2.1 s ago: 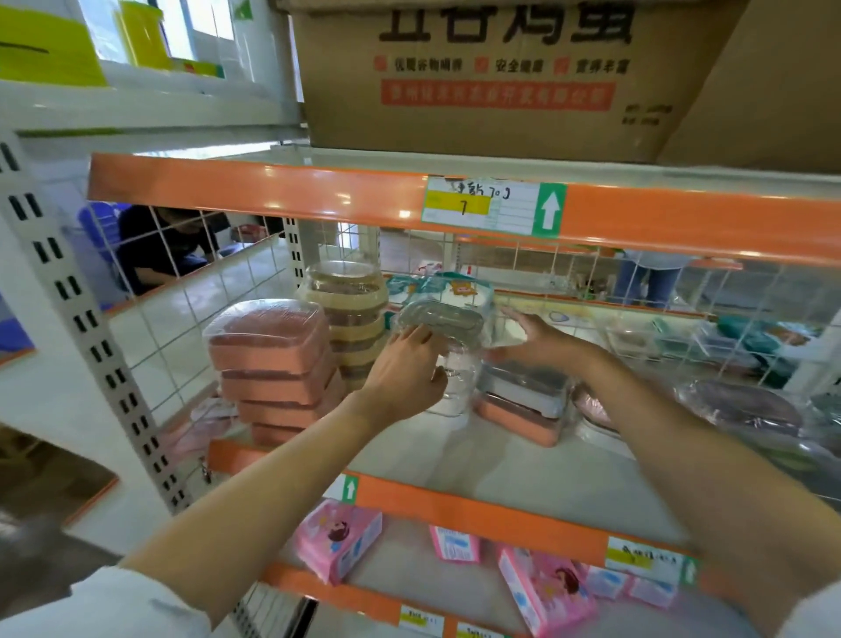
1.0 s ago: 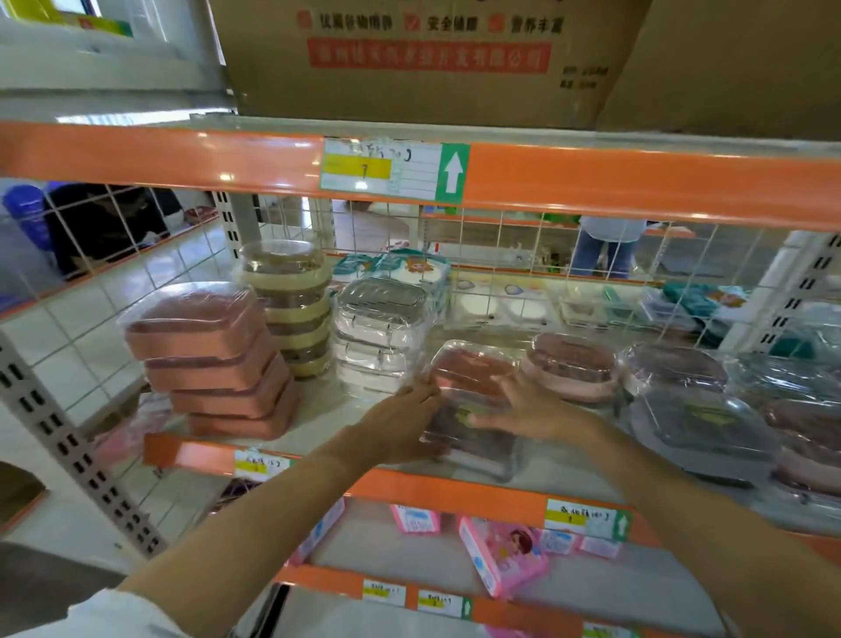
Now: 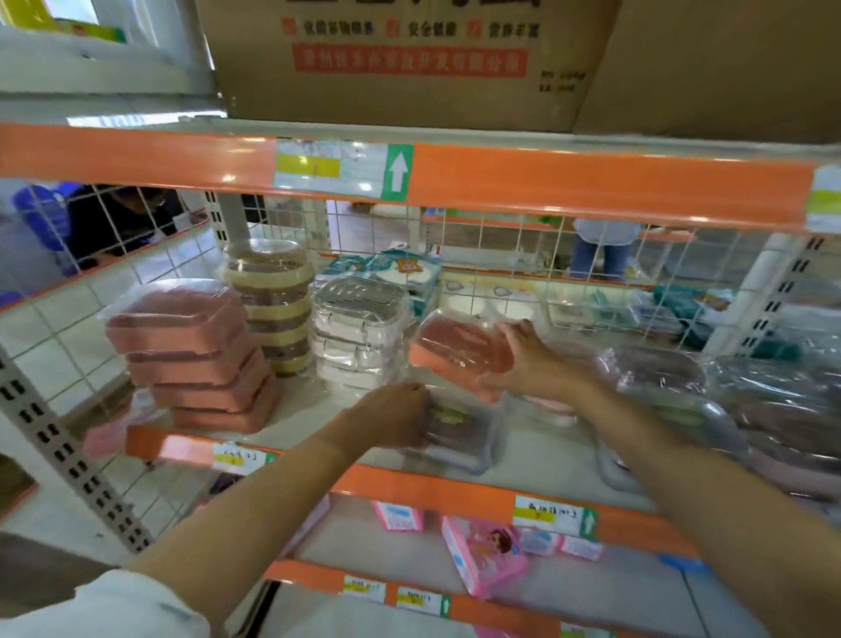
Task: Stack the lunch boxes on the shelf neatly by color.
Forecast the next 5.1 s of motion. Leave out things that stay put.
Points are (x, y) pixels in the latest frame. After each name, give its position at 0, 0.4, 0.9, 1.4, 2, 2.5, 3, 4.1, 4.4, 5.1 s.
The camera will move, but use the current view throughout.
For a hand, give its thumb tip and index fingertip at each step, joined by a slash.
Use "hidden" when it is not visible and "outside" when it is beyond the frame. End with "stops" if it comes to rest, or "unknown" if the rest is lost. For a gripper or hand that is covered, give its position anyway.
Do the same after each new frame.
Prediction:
pink rectangular lunch box: (459, 353) (453, 366) (453, 373) (350, 358) (235, 302) (176, 282) (192, 277) stops
grey rectangular lunch box: (453, 430) (449, 433) (442, 433) (442, 433) (442, 433) (442, 433) (442, 433) (442, 433) (459, 435) (466, 390)
grey rectangular lunch box: (683, 421) (683, 421) (683, 421) (683, 421) (683, 421) (683, 421) (683, 421) (683, 421) (683, 421) (621, 398)
left hand: (425, 436)/(433, 400) (420, 417)/(413, 411) (380, 388)/(383, 376) (259, 360)/(274, 351) (128, 340)/(105, 299) (153, 322)/(140, 307) (173, 323)/(152, 297) (395, 400)/(389, 373) (464, 437)/(453, 393) (478, 396)/(469, 363)
right hand: (468, 385)/(491, 318) (469, 393)/(479, 330) (471, 401)/(472, 329) (378, 386)/(368, 305) (244, 325)/(278, 256) (138, 302)/(224, 243) (152, 297)/(241, 239) (444, 402)/(455, 355) (560, 427)/(564, 383) (611, 435)/(606, 355)

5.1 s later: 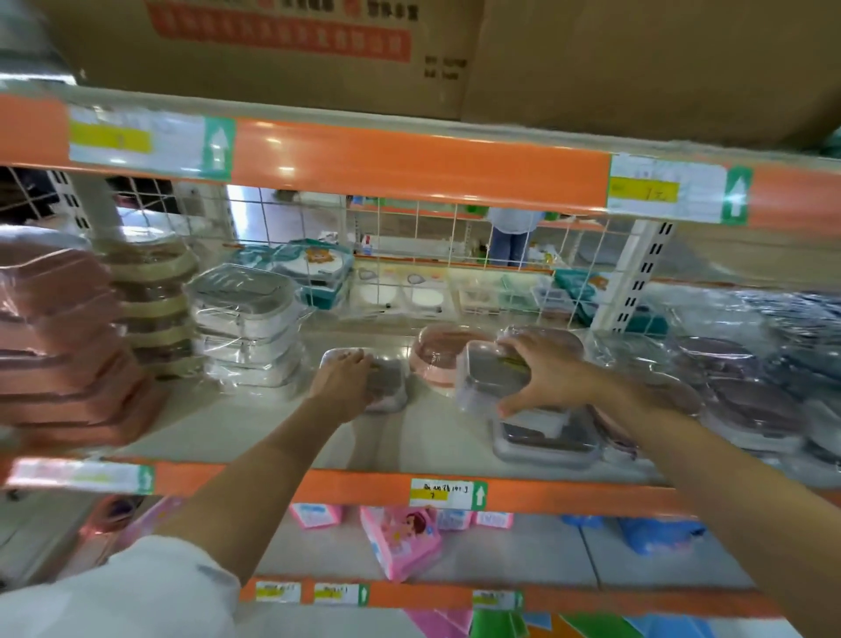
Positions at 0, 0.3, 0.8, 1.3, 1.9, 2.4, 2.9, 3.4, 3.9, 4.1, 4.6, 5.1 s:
grey rectangular lunch box: (502, 376) (369, 341) (349, 348) (360, 349) (367, 348) (368, 346) (369, 361) stops
grey rectangular lunch box: (544, 435) (544, 435) (544, 435) (544, 435) (544, 435) (544, 435) (533, 428) (433, 351) (371, 322) (359, 321) (361, 330) (361, 330)
left hand: (379, 384)/(372, 352) (328, 411)/(341, 382) (343, 381)/(339, 340) (379, 391)/(386, 329) (391, 381)/(387, 326) (393, 378)/(386, 320) (397, 380)/(381, 315) (354, 370)/(346, 319) (362, 348)/(353, 287) (398, 350)/(393, 290) (512, 372)/(518, 332) (564, 386)/(540, 320)
right hand: (494, 411)/(493, 337) (361, 371)/(372, 297) (355, 378)/(370, 312) (435, 362)/(436, 320) (440, 360)/(445, 315) (515, 415)/(517, 350) (560, 461)/(549, 377) (450, 386)/(455, 307) (376, 351)/(395, 287) (409, 354)/(429, 295) (579, 384)/(582, 343) (633, 414)/(635, 367)

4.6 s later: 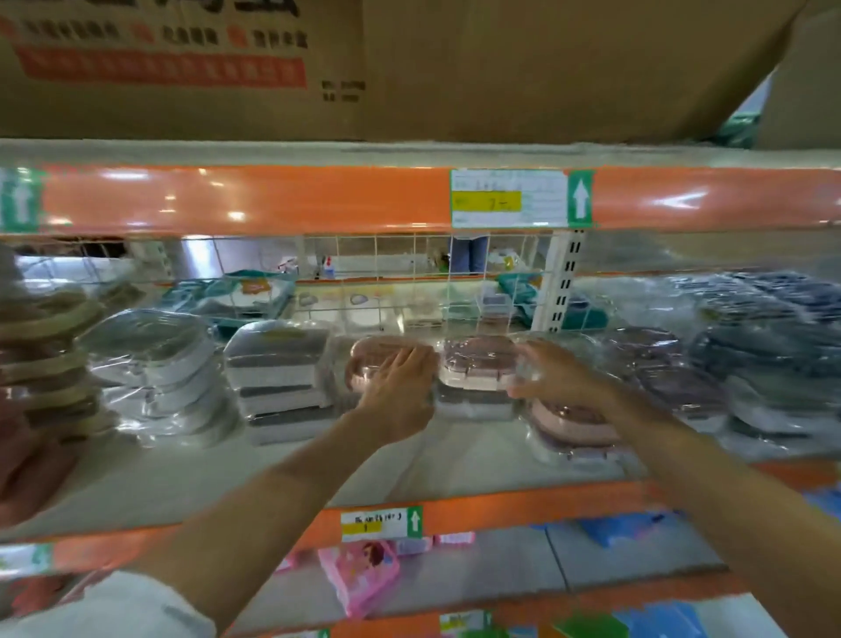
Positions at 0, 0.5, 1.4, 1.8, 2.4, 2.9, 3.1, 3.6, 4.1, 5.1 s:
grey rectangular lunch box: (474, 403) (474, 403) (465, 389) (474, 383) (372, 332) (272, 325) stops
white lunch box with mauve lid: (477, 363) (489, 360) (407, 451) (403, 448) (410, 439) stops
pink oval lunch box: (378, 364) (378, 364) (378, 364) (378, 364) (378, 364) (378, 364) (378, 364) (378, 364) (379, 368) (470, 380)
left hand: (437, 388)/(441, 346) (497, 394)/(471, 330) (413, 492)/(389, 421) (407, 491)/(399, 425) (364, 440)/(363, 419) (304, 440)/(315, 410) (322, 436)/(328, 412) (397, 437)/(394, 410) (399, 434)/(396, 427) (413, 399)/(393, 385)
right hand: (506, 392)/(509, 349) (561, 415)/(561, 367) (478, 419)/(477, 354) (471, 408)/(479, 344) (375, 367)/(397, 298) (268, 351)/(282, 287) (276, 350)/(310, 279) (400, 391)/(410, 343) (375, 388)/(390, 329) (488, 393)/(476, 346)

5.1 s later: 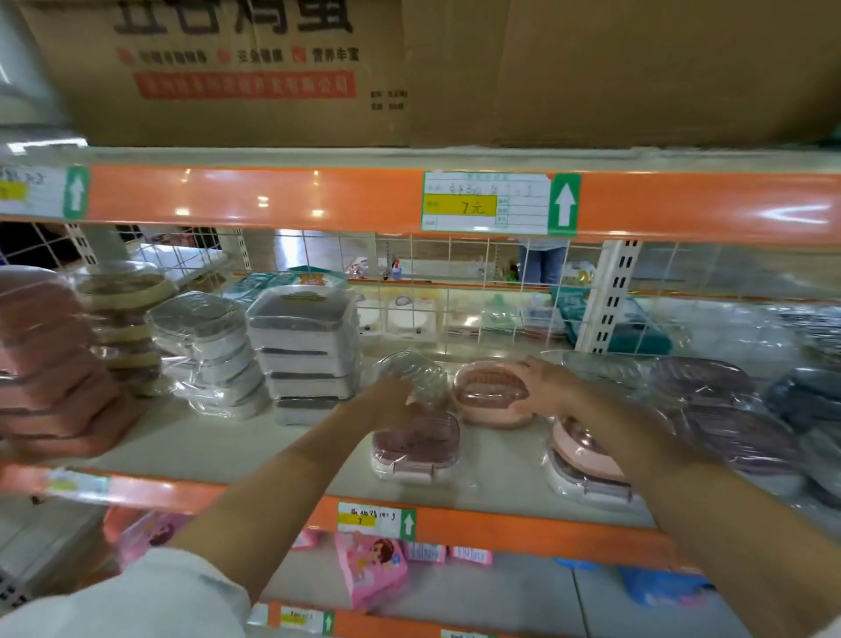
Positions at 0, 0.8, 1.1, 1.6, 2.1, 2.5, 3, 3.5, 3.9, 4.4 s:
white lunch box with grey-green lid: (598, 371) (598, 371) (586, 375) (591, 371) (454, 348) (414, 365) (412, 376) stops
white lunch box with grey-green lid: hidden hidden hidden hidden hidden hidden (575, 386) (576, 387) (574, 376) (498, 344)
left hand: (425, 403)/(411, 387) (408, 381)/(411, 380) (414, 383)/(417, 380) (421, 391)/(424, 387) (392, 414)/(402, 407) (389, 393)/(401, 380) (531, 410)/(528, 392) (514, 394)/(527, 390) (538, 406)/(559, 397) (464, 394)/(491, 383)
right hand: (505, 408)/(501, 358) (505, 394)/(510, 387) (581, 383)/(586, 371) (595, 398)/(602, 351) (449, 369)/(468, 315) (411, 384)/(428, 338) (582, 390)/(572, 365) (588, 392)/(590, 387) (573, 395)/(580, 356) (478, 355)/(503, 319)

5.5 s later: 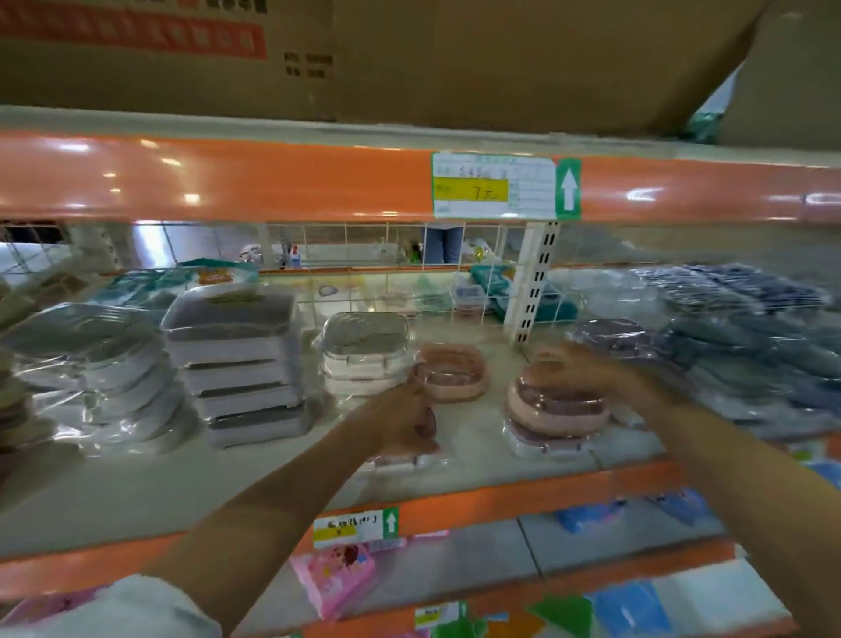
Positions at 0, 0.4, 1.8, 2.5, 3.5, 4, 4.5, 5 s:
white lunch box with mauve lid: (401, 438) (438, 436) (457, 433) (418, 463) (465, 456) stops
pink oval lunch box: (557, 400) (528, 369) (445, 340) stops
white lunch box with mauve lid: (549, 438) (549, 438) (531, 422) (422, 416) (479, 406) (476, 431) stops
white lunch box with mauve lid: (667, 386) (667, 386) (667, 386) (667, 386) (692, 393) (654, 372) (505, 381) (540, 381)
left hand: (438, 438)/(417, 437) (477, 447)/(466, 384) (493, 456)/(457, 389) (436, 469)/(377, 400) (553, 413)/(520, 363) (508, 385)/(498, 361) (449, 362)/(434, 365) (503, 363)/(500, 343)
right hand: (517, 381)/(525, 360) (537, 389)/(530, 340) (535, 454)/(522, 388) (428, 440)/(424, 373) (620, 407)/(600, 345) (629, 405)/(616, 340) (471, 410)/(462, 342) (509, 420)/(496, 340)

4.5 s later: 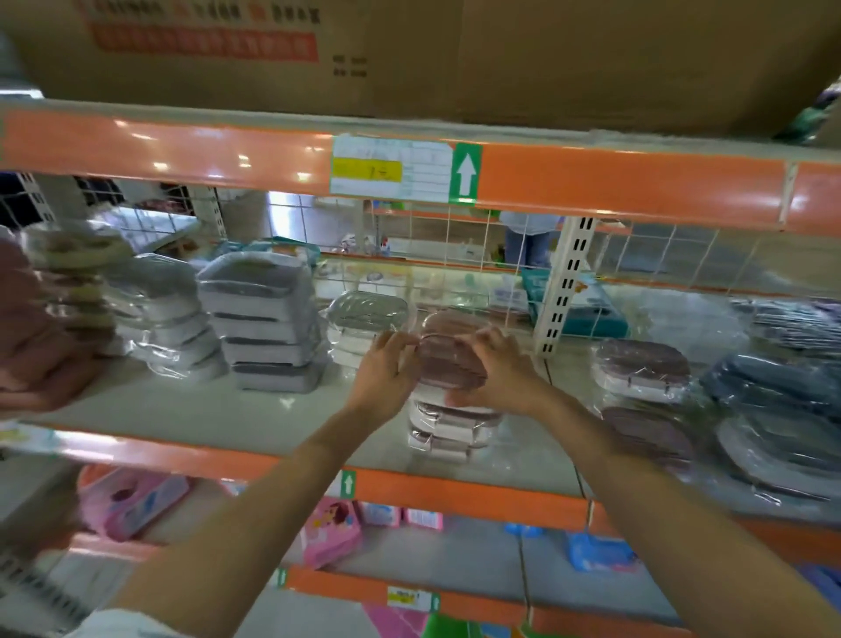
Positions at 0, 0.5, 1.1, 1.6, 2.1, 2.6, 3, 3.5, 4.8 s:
white lunch box with mauve lid: (449, 368) (476, 374) (474, 373) (469, 373) (465, 397) stops
white lunch box with mauve lid: (640, 370) (640, 370) (635, 368) (641, 373) (506, 328) (470, 346) (469, 347) (467, 355) (467, 355)
white lunch box with mauve lid: (648, 438) (648, 438) (648, 438) (648, 438) (648, 438) (648, 438) (648, 438) (630, 423) (474, 314)
left hand: (424, 347)/(417, 350) (481, 359)/(486, 340) (470, 353)/(474, 358) (476, 364)/(467, 362) (457, 326)/(449, 335) (476, 347)/(463, 335) (472, 349)/(461, 339) (471, 352)/(456, 344) (446, 319)/(418, 289)
right hand: (440, 398)/(453, 333) (469, 415)/(483, 336) (633, 394)/(643, 345) (653, 402)/(645, 354) (515, 363)/(516, 305) (477, 385)/(483, 309) (606, 421)/(595, 362) (641, 453)/(635, 398) (476, 342)/(502, 304)

